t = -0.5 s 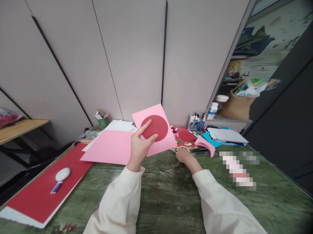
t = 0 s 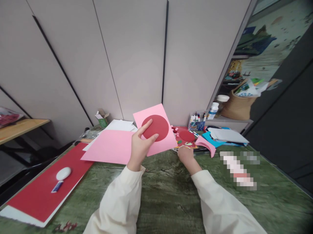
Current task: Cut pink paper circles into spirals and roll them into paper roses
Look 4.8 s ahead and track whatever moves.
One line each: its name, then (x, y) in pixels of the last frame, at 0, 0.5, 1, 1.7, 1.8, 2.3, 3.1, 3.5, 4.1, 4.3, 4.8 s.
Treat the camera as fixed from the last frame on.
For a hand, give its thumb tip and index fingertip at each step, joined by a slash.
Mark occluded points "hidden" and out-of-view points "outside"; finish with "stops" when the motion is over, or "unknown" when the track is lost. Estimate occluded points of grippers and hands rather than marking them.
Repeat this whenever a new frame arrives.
pink paper sheet: (155, 129) (154, 129) (164, 136) (154, 128) (154, 128) (155, 129) (155, 129) (158, 130) stops
red paper circle: (155, 128) (154, 128) (165, 135) (156, 128) (156, 128) (156, 128) (156, 128) (158, 129) stops
white-handled scissors: (179, 148) (177, 144) (191, 131) (190, 144) (190, 144) (189, 145) (188, 144) (185, 143) stops
left hand: (157, 134)/(150, 120) (157, 134)/(150, 120) (165, 142)/(163, 125) (157, 136)/(149, 119) (158, 136)/(149, 119) (158, 136)/(147, 118) (158, 135)/(147, 118) (160, 136)/(150, 118) stops
right hand: (179, 153)/(181, 149) (175, 144)/(176, 143) (179, 137)/(182, 137) (185, 150)/(191, 156) (185, 152)/(193, 158) (183, 151)/(194, 157) (183, 151)/(194, 156) (180, 150)/(189, 155) (179, 148)/(189, 155) (178, 148)/(188, 154) (178, 146)/(186, 153)

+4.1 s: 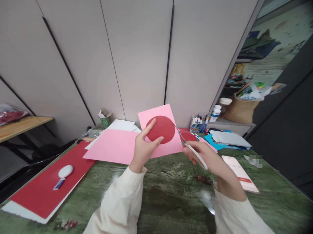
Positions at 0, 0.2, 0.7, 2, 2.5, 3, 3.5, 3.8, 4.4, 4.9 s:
pink paper sheet: (160, 131) (160, 131) (160, 131) (162, 133) (163, 133) (163, 133) (163, 134) (162, 134) (165, 139) (165, 139)
red paper circle: (160, 130) (160, 130) (161, 129) (164, 132) (164, 133) (164, 133) (164, 134) (163, 134) (165, 137) (166, 137)
left hand: (162, 136)/(153, 119) (162, 137)/(153, 119) (163, 136)/(153, 120) (166, 140)/(155, 121) (165, 140)/(155, 121) (165, 140)/(156, 120) (164, 141)/(157, 121) (163, 141)/(157, 121) (164, 144)/(161, 124) (164, 143)/(162, 124)

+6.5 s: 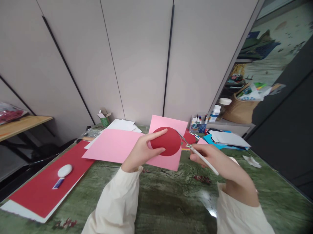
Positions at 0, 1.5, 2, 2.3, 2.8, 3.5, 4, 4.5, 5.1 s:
pink paper sheet: (165, 143) (164, 147) (165, 148) (165, 149) (164, 150) (164, 155) (164, 156) (163, 157) (163, 160)
red paper circle: (165, 141) (165, 146) (165, 147) (165, 148) (164, 150) (165, 154) (164, 155) (164, 157) (165, 159)
white-handled scissors: (193, 149) (193, 151) (192, 151) (191, 151) (192, 153) (193, 156) (192, 156) (192, 158) (192, 159)
left hand: (163, 148)/(166, 129) (162, 154)/(169, 135) (162, 155)/(169, 136) (162, 155)/(169, 137) (161, 157)/(169, 139) (159, 160)/(170, 143) (160, 161)/(171, 144) (158, 163)/(171, 147) (159, 165)/(172, 150)
right hand: (188, 155)/(198, 160) (190, 160)/(199, 164) (188, 159)/(197, 163) (188, 160)/(198, 164) (189, 162)/(195, 166) (190, 164)/(195, 168) (188, 164)/(191, 166) (190, 166)/(196, 170) (189, 166)/(198, 170)

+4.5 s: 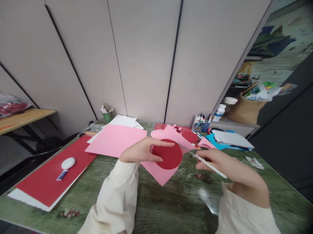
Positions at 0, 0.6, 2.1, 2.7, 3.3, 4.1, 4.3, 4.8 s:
pink paper sheet: (166, 155) (167, 157) (164, 162) (165, 163) (164, 166) (162, 160) (163, 150) (168, 158)
red paper circle: (167, 154) (168, 157) (166, 161) (167, 163) (166, 165) (164, 159) (164, 149) (170, 157)
white-handled scissors: (196, 156) (195, 157) (196, 160) (194, 160) (194, 162) (198, 160) (202, 144) (185, 147)
left hand: (162, 160)/(174, 144) (162, 162)/(176, 147) (159, 165)/(175, 154) (160, 167)/(176, 156) (158, 170)/(176, 159) (158, 165)/(173, 152) (160, 156)/(169, 139) (166, 162)/(179, 148)
right hand: (193, 165)/(200, 168) (192, 165)/(202, 169) (194, 170)/(202, 174) (191, 170)/(199, 172) (193, 171)/(204, 173) (198, 171)/(208, 169) (194, 152)/(199, 157) (178, 153)/(184, 155)

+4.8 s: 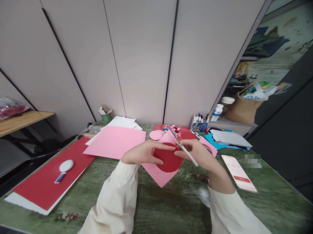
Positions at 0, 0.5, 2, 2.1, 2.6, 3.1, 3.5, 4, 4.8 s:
pink paper sheet: (165, 159) (165, 156) (153, 128) (153, 128) (159, 129) stops
red paper circle: (167, 157) (167, 156) (155, 129) (154, 129) (161, 131) stops
white-handled scissors: (182, 147) (183, 146) (196, 147) (190, 150) (188, 146) stops
left hand: (163, 163)/(176, 148) (162, 160)/(171, 154) (153, 133)/(154, 146) (152, 133)/(154, 146) (159, 135)/(159, 143) (161, 136)/(160, 145) (160, 136)/(159, 143) (160, 135)/(158, 144) (158, 135)/(155, 144)
right hand: (175, 153)/(181, 155) (175, 153)/(185, 155) (187, 154)/(191, 157) (184, 157)/(190, 161) (182, 150)/(183, 157) (183, 150)/(186, 156) (183, 150)/(188, 158) (183, 150)/(189, 157) (182, 151)/(192, 159)

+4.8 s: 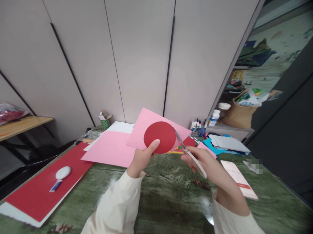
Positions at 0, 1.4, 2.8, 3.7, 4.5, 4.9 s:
pink paper sheet: (157, 134) (156, 135) (157, 138) (157, 140) (158, 143) (160, 146)
red paper circle: (160, 137) (160, 141) (160, 145) (161, 147) (160, 150) (163, 153)
white-handled scissors: (186, 150) (185, 150) (188, 154) (188, 154) (189, 155) (189, 156)
left hand: (157, 141)/(154, 149) (158, 143)/(153, 150) (157, 145)/(155, 144) (158, 147)/(155, 145) (155, 149)/(153, 148) (160, 152)/(159, 147)
right hand: (180, 157)/(190, 164) (180, 156)/(184, 162) (182, 161)/(193, 165) (183, 161)/(193, 166) (185, 164)/(197, 167) (185, 165)/(193, 168)

